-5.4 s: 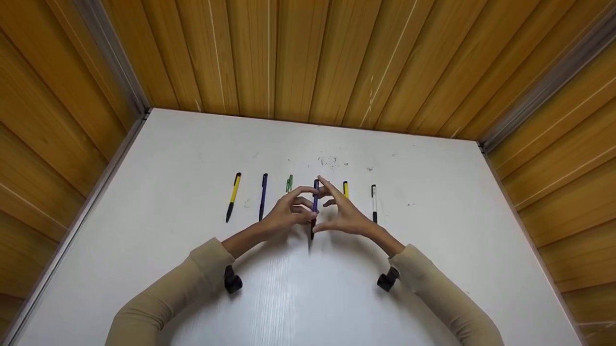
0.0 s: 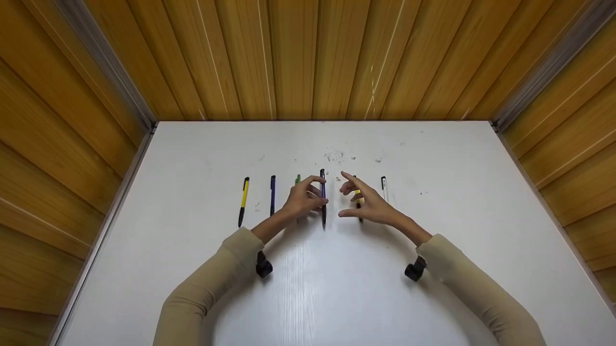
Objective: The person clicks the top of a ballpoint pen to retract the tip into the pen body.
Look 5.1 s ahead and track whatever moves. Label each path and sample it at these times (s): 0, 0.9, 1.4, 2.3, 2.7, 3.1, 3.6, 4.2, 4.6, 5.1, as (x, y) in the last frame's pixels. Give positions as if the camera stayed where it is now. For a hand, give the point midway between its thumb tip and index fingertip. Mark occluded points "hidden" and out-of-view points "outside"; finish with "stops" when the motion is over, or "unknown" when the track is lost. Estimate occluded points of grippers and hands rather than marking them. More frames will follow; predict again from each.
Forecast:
left hand: (332, 195) (336, 198) (335, 198) (353, 192) (362, 195) (368, 197) (374, 198) (374, 202) (372, 202) (367, 203)
right hand: (345, 196) (352, 197) (359, 195) (381, 194) (382, 195) (385, 195) stops

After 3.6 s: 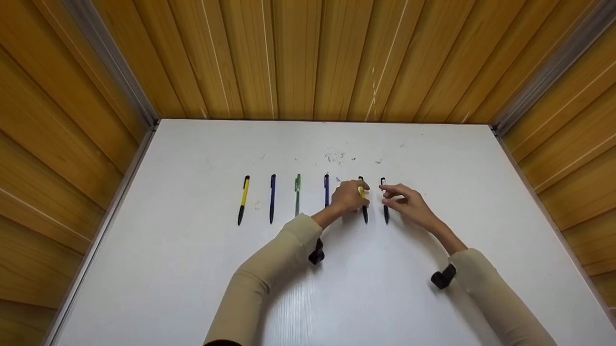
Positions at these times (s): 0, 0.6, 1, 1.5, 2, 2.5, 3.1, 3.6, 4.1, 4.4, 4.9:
yellow pen with black grip: (363, 200) (364, 200) (361, 200) (357, 201) (356, 200) (352, 188) (329, 198) (326, 202) (328, 204) stops
left hand: (374, 199) (373, 203) (371, 203) (366, 204) (364, 199) (359, 187) (339, 199) stops
right hand: (388, 197) (389, 198) (390, 198) (388, 199) (387, 199) (383, 197) (376, 198) (357, 195) (346, 200) (338, 202) (336, 202)

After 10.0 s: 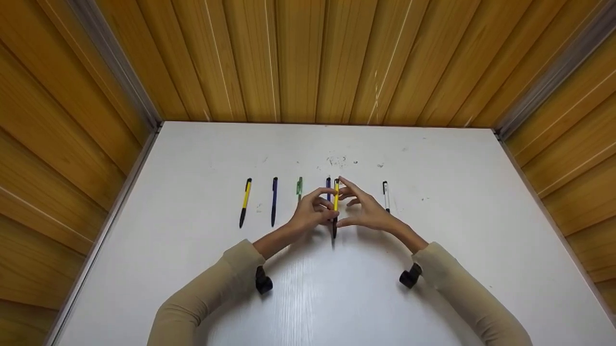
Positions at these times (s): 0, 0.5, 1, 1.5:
yellow pen with black grip: (336, 209) (338, 204) (345, 200) (352, 198)
left hand: (343, 207) (345, 202) (352, 198) (360, 196)
right hand: (343, 204) (353, 204) (367, 200) (380, 195)

